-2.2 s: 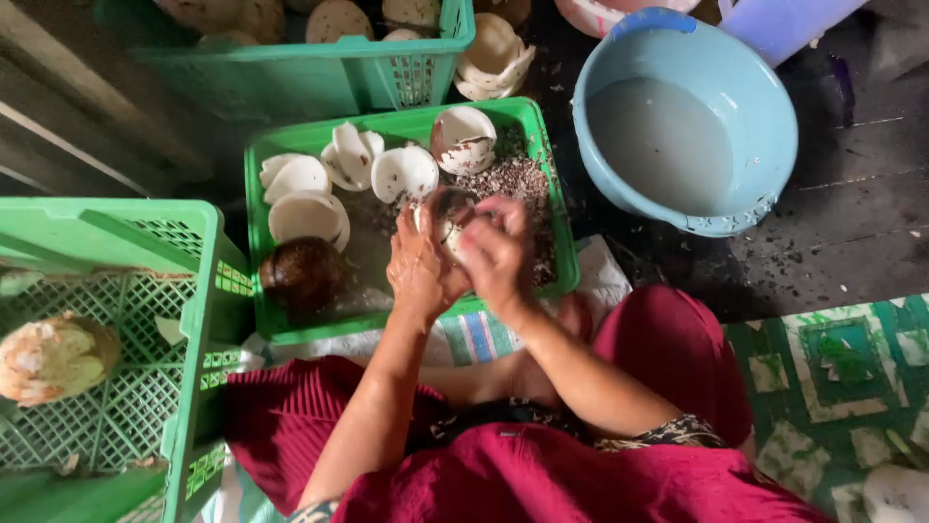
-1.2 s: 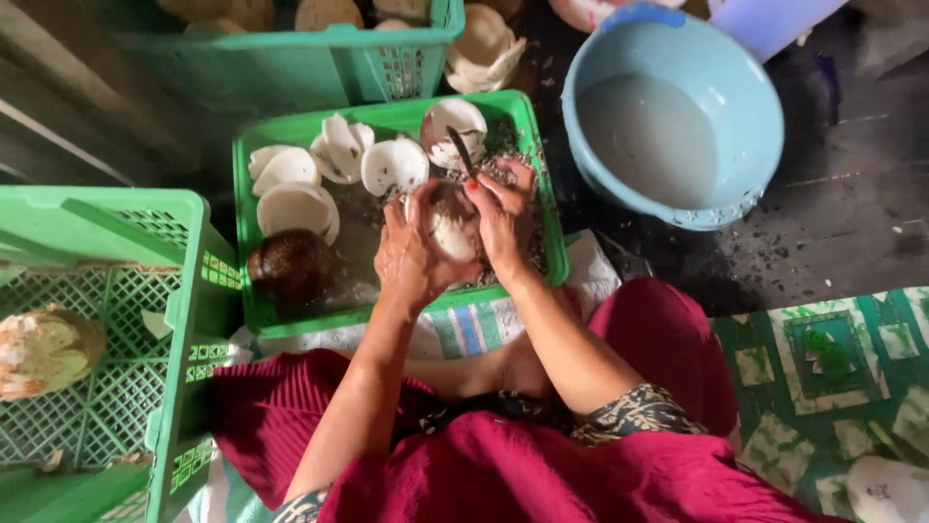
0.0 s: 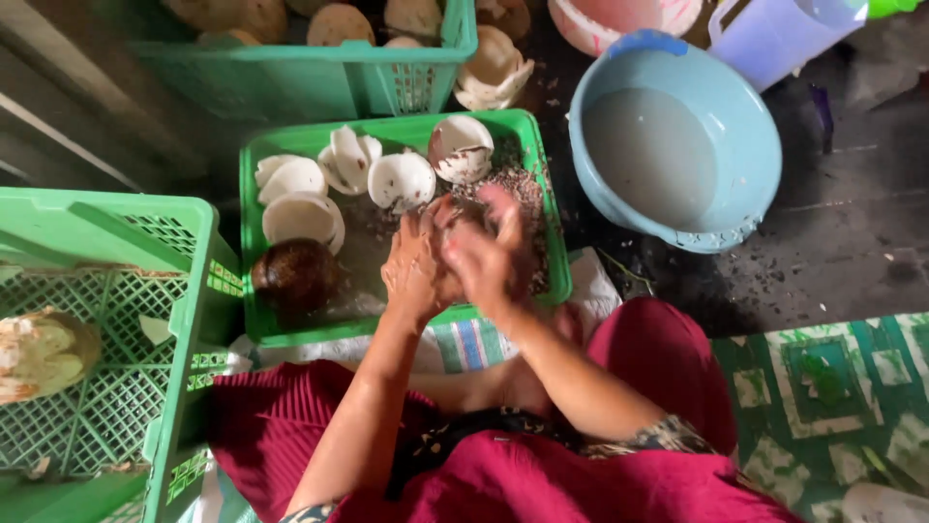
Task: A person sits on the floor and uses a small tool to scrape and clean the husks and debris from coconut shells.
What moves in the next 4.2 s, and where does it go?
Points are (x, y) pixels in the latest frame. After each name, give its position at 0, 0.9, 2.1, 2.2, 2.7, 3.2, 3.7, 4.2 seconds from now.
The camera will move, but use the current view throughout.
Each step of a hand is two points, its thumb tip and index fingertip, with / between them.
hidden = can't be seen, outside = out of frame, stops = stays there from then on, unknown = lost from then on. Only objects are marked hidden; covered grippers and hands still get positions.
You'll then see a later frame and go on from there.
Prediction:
dark metal peeler: hidden (500, 183) (563, 253) (563, 253) (563, 253) (563, 253) (563, 253) hidden
brown-and-white partly peeled coconut half: (451, 230) (461, 235) (452, 248) (452, 248) (452, 248) (452, 248) (452, 248) (457, 239)
white peeled coconut half: hidden (460, 209) (471, 203) (471, 203) (471, 203) (471, 203) (471, 203) (481, 186)
small white coconut piece: hidden (455, 247) (386, 215) (377, 221) (374, 245) (449, 219) hidden hidden
left hand: (462, 252)/(448, 198) (488, 276)/(439, 185) (374, 234)/(361, 204) (362, 228)/(352, 203) (351, 231)/(344, 227) (455, 229)/(435, 214) (431, 194)/(406, 173) (441, 230)/(417, 205)
right hand: (445, 244)/(450, 238) (489, 203)/(490, 193) (592, 221)/(589, 209) (600, 241)/(594, 231) (530, 239)/(521, 209) (482, 247)/(497, 160) (590, 186)/(596, 164) (491, 188)/(494, 159)

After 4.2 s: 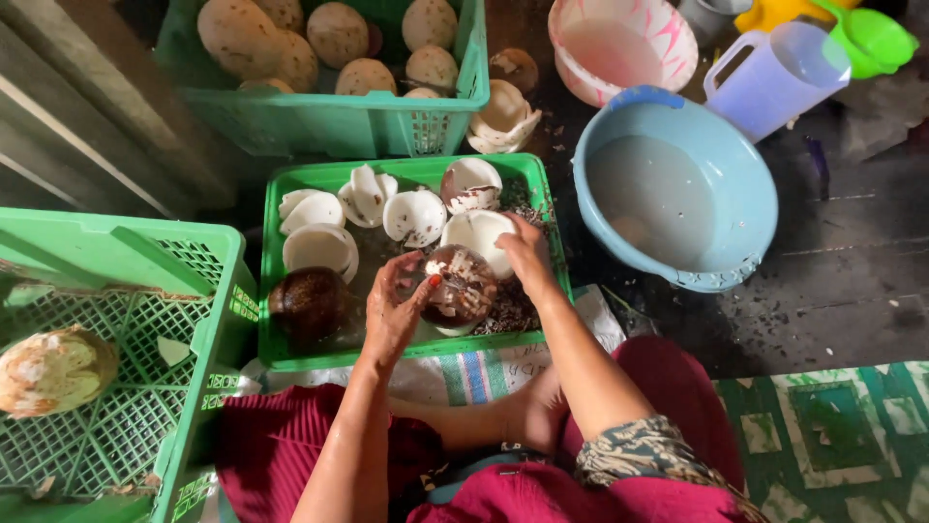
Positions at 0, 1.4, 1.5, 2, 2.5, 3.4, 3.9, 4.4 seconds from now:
dark metal peeler: hidden hidden hidden (498, 272) (493, 252) (485, 243) (473, 234) (471, 238)
brown-and-white partly peeled coconut half: (457, 286) (474, 267) (474, 268) (469, 273) (466, 275) (463, 281) (463, 280) (466, 274)
left hand: (443, 278)/(421, 254) (502, 303)/(461, 225) (500, 303)/(460, 225) (494, 302)/(455, 230) (502, 302)/(451, 232) (495, 323)/(446, 237) (493, 319)/(454, 241) (497, 305)/(457, 241)
right hand: (490, 240)/(493, 213) (528, 284)/(529, 258) (531, 285)/(533, 258) (491, 282)/(491, 276) (503, 264)/(491, 268) (481, 266)/(477, 266) (475, 265)/(470, 274) (479, 260)/(477, 269)

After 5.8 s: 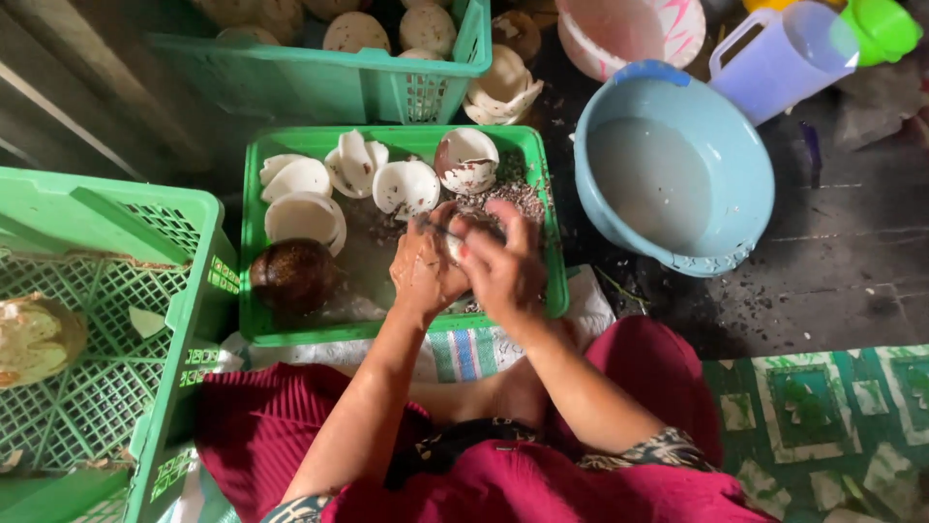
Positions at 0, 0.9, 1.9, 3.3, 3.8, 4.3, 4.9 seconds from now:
dark metal peeler: (440, 228) (440, 230) (663, 178) (517, 262) (456, 235) (477, 186) (475, 192)
brown-and-white partly peeled coconut half: (457, 247) (457, 251) (485, 248) (475, 238) (463, 254) (483, 259) (477, 248)
left hand: (484, 257)/(455, 205) (471, 246)/(458, 214) (499, 293)/(473, 207) (479, 269)/(448, 197) (480, 281)/(470, 208) (499, 300)/(479, 222) (472, 294)/(462, 212)
right hand: (459, 250)/(454, 231) (457, 245)/(454, 231) (668, 176)/(651, 166) (516, 262)/(505, 253) (471, 254)/(462, 233) (477, 208)/(474, 205) (484, 231)/(488, 222)

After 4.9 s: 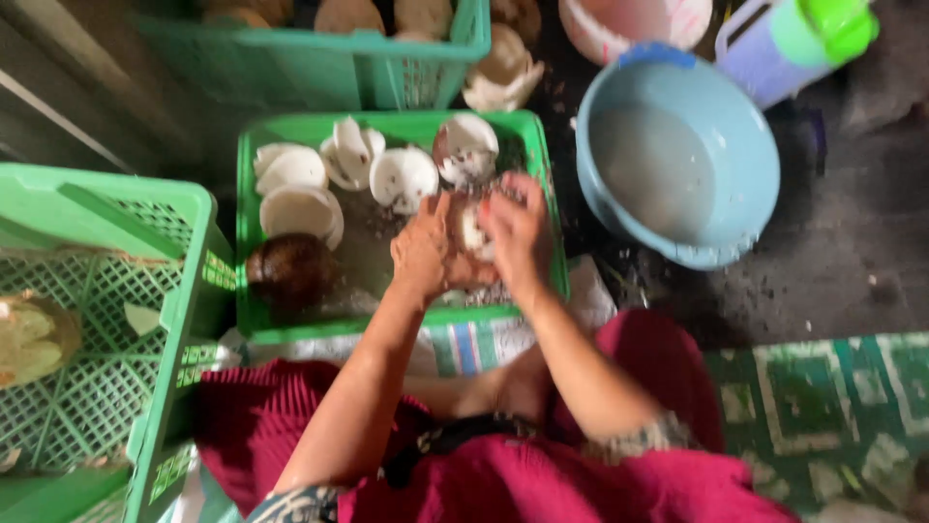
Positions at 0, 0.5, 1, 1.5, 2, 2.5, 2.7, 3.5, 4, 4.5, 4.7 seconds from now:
dark metal peeler: (471, 171) (469, 176) (474, 199) (427, 224) (470, 174) (507, 182) (510, 177) (493, 172) (444, 220) (472, 174) (464, 185)
brown-and-white partly peeled coconut half: (473, 230) (478, 238) (470, 234) (456, 249) (481, 242) (483, 236) (481, 233) (482, 236) (464, 250) (478, 235) (475, 237)
left hand: (469, 277)/(458, 192) (490, 284)/(470, 203) (496, 270)/(464, 204) (474, 276)/(461, 228) (497, 284)/(472, 207) (482, 269)/(496, 184) (510, 282)/(487, 199) (511, 280)/(475, 204) (493, 249)/(468, 219) (505, 289)/(475, 203) (505, 288)/(469, 203)
right hand: (481, 211)/(485, 203) (473, 204)/(485, 190) (478, 214)/(479, 217) (449, 245)/(446, 220) (478, 189)/(486, 179) (509, 196)/(499, 197) (509, 202)/(497, 194) (499, 201)/(492, 191) (463, 242)/(468, 231) (476, 204)/(484, 195) (470, 205)/(482, 181)

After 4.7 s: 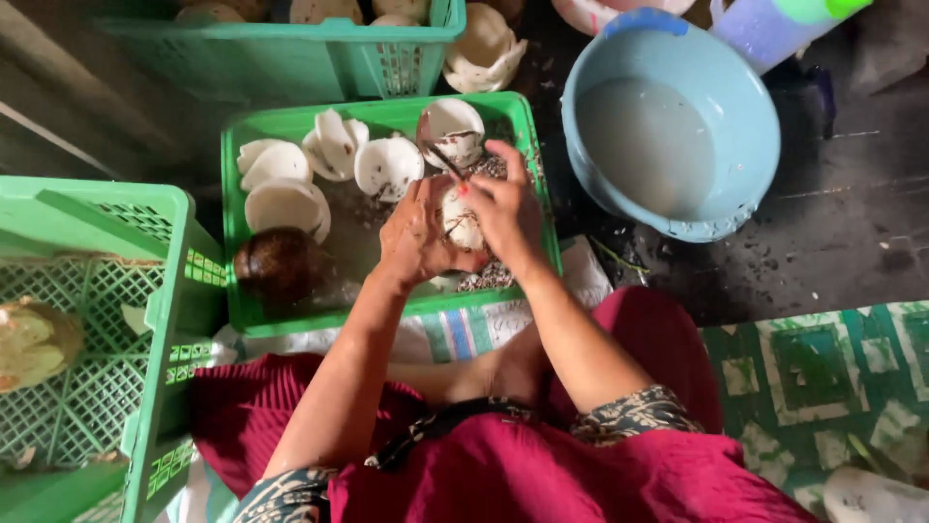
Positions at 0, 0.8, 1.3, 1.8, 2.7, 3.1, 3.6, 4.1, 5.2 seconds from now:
dark metal peeler: (446, 164) (452, 144) (469, 181) (480, 151) (482, 148) (479, 149) (476, 151) (478, 159) hidden
left hand: (494, 268)/(453, 183) (489, 255)/(435, 179) (471, 206)/(465, 173) (485, 258)/(461, 176) (490, 267)/(472, 180) (476, 229)/(449, 166) (484, 253)/(455, 171) (466, 243)/(456, 173) (472, 266)/(450, 166)
right hand: (452, 185)/(465, 159) (456, 168)/(456, 167) (474, 202)/(471, 209) (479, 180)/(474, 173) (485, 161)/(479, 159) (454, 211)/(456, 213) (470, 171)/(470, 180) (483, 181)/(481, 174) (470, 198)/(465, 206)

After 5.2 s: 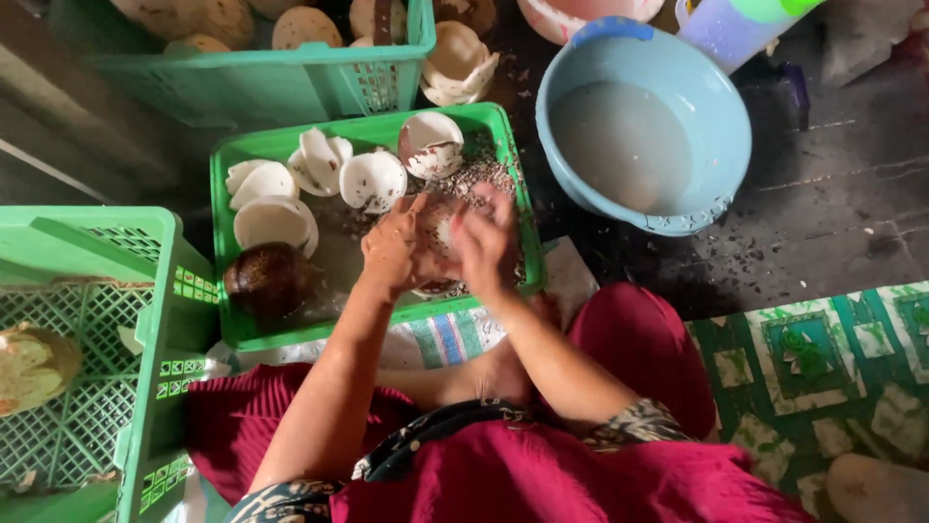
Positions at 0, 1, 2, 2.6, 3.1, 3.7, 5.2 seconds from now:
right hand: (454, 220)/(450, 228) (461, 218)/(464, 214) (470, 219)/(460, 207) (470, 202)/(465, 200) (474, 213)/(472, 197) (470, 194)/(468, 179) (457, 231)/(457, 230)

